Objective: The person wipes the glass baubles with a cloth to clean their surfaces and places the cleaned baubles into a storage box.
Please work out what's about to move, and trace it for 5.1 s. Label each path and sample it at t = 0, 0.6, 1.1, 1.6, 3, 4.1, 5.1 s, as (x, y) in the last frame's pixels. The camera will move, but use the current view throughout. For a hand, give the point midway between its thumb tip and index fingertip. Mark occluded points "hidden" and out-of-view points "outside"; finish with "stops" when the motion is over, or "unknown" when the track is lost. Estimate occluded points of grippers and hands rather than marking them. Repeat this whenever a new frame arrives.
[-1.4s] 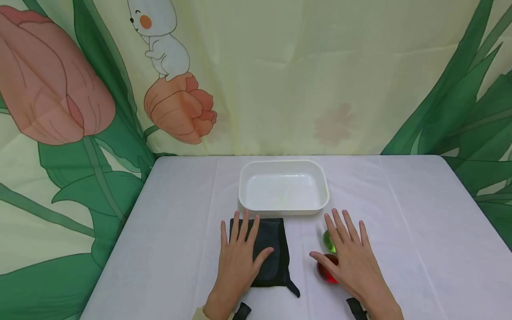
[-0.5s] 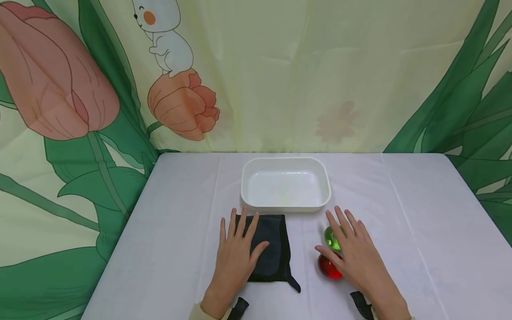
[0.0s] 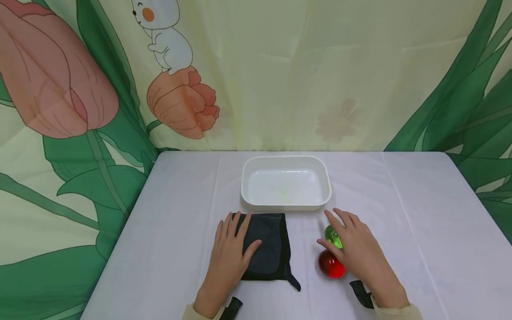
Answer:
dark gray cleaning cloth: (265, 247) (265, 247) (265, 247) (261, 246) (267, 244) (281, 244) (288, 241)
green glass ball: (334, 236) (334, 236) (334, 236) (334, 233) (329, 231) (306, 230) (300, 230)
left hand: (257, 229) (244, 233) (241, 231) (238, 230) (249, 224) (269, 221) (280, 228)
right hand: (326, 228) (329, 232) (329, 233) (329, 230) (323, 227) (301, 225) (295, 224)

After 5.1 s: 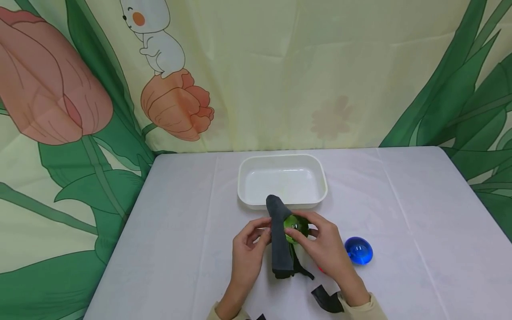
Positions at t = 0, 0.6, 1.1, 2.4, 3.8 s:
left hand: (276, 226) (285, 234) (290, 233) (286, 232) (287, 229)

